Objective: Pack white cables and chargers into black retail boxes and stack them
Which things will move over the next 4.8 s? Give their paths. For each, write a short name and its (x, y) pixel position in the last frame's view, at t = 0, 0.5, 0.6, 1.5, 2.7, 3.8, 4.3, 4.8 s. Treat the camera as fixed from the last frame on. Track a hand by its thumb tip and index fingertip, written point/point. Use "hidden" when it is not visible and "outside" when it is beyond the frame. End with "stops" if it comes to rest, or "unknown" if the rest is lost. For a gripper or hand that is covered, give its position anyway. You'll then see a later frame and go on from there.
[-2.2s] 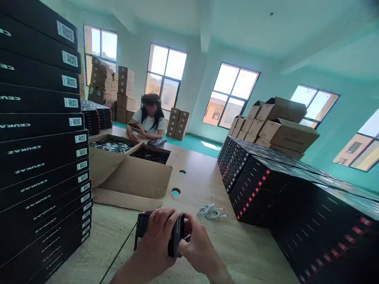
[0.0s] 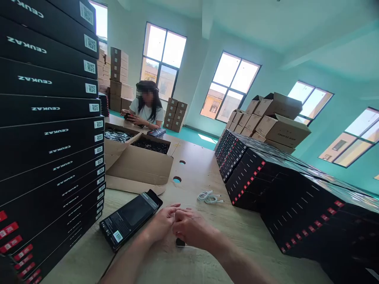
clear plastic tray with white charger: (186, 224) (180, 231) (179, 231) (184, 233) (187, 236) stops
coiled white cable: (205, 196) (205, 196) (205, 196) (204, 197) (181, 203) (180, 208) (182, 202) (182, 207)
left hand: (179, 218)/(186, 213) (179, 224)/(186, 212) (178, 225)/(185, 209) (175, 230)/(185, 216) (184, 204)/(184, 208) (182, 203)/(178, 214) (178, 202)/(177, 213) (179, 202)/(174, 216)
right hand: (177, 233)/(175, 238) (184, 245)/(175, 243) (183, 248)/(171, 243) (211, 205)/(205, 201) (190, 193)/(187, 197) (189, 196)/(187, 196) (207, 187)/(205, 190) (194, 204)/(189, 204)

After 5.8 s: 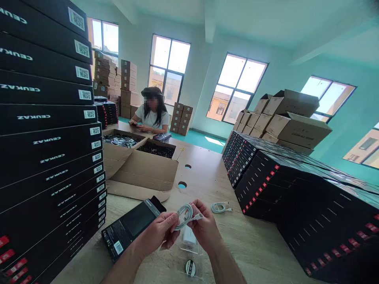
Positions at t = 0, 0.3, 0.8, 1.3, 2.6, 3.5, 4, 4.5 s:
clear plastic tray with white charger: (190, 251) (190, 251) (190, 251) (190, 251) (179, 203) (179, 204) (175, 207) (171, 205)
coiled white cable: (185, 215) (185, 213) (183, 211) (194, 216) (197, 212) (184, 220) (180, 223) (179, 219)
left hand: (179, 211)/(173, 229) (179, 209)/(175, 225) (184, 209)/(183, 219) (189, 213)/(193, 227) (185, 215)/(179, 201) (185, 212)/(183, 204) (180, 215)/(182, 201) (175, 213)/(176, 195)
right hand: (192, 204)/(191, 209) (188, 206)/(188, 211) (189, 215)/(183, 216) (196, 206)/(193, 202) (208, 199)/(200, 196) (187, 210)/(187, 200) (184, 211)/(181, 202) (194, 203)/(192, 205)

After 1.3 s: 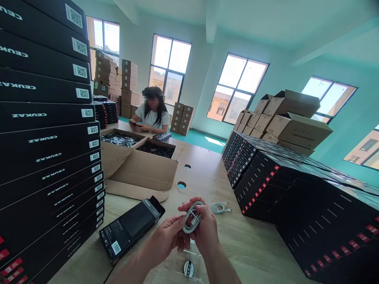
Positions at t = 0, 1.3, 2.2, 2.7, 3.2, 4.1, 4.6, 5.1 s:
clear plastic tray with white charger: (188, 256) (177, 203) (178, 205) (173, 208) (170, 206) (180, 215) (177, 217) (176, 217)
coiled white cable: (192, 217) (196, 213) (183, 221) (178, 223) (177, 219) (182, 231) (179, 233) (177, 233)
left hand: (187, 213)/(191, 228) (184, 216)/(178, 201) (183, 212)/(181, 205) (178, 216)/(180, 201) (173, 213)/(174, 195) (183, 224)/(183, 200) (178, 227)/(181, 202) (175, 224)/(180, 198)
right hand: (194, 207)/(192, 202) (207, 200)/(198, 196) (186, 211)/(186, 200) (182, 211)/(180, 202) (193, 204)/(190, 205) (191, 206)/(189, 196) (188, 211)/(182, 203) (188, 213)/(180, 199)

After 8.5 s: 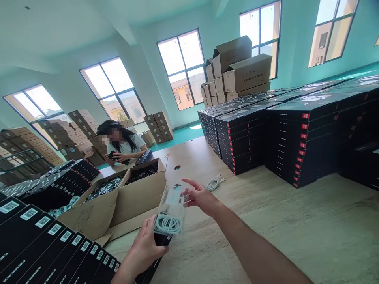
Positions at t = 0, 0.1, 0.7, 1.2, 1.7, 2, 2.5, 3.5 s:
black retail box: (155, 248) (160, 242) (152, 243) (157, 265) outside outside outside outside
clear plastic tray with white charger: (172, 210) (163, 196) (163, 211) (150, 242) (153, 275) (156, 282) outside outside
coiled white cable: (168, 224) (157, 202) (158, 228) hidden hidden hidden hidden hidden
left hand: (162, 245)/(161, 217) (164, 244)/(157, 213) (161, 243)/(144, 213) (174, 258)/(131, 246) (160, 271)/(124, 258) (146, 272)/(140, 253) (136, 280)/(140, 265) outside/(147, 268)
right hand: (183, 188)/(180, 181) (183, 185)/(182, 176) (173, 200)/(168, 190) (163, 257)/(152, 244) (147, 239)/(148, 233) (160, 236)/(166, 230) (163, 261)/(156, 257) (154, 277)/(154, 265)

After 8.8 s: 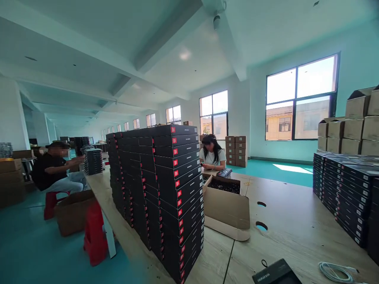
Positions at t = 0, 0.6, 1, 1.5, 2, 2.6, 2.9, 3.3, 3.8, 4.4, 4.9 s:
coiled white cable: (338, 274) (338, 274) (338, 274) (338, 274) (338, 274) (338, 274) (338, 274) (332, 259) (287, 249) (279, 250) (276, 250)
black retail box: hidden (272, 276) outside (265, 274) (230, 255) (224, 251) stops
clear plastic tray with white charger: hidden hidden hidden hidden (321, 274) (280, 247) (279, 256) (287, 264) outside stops

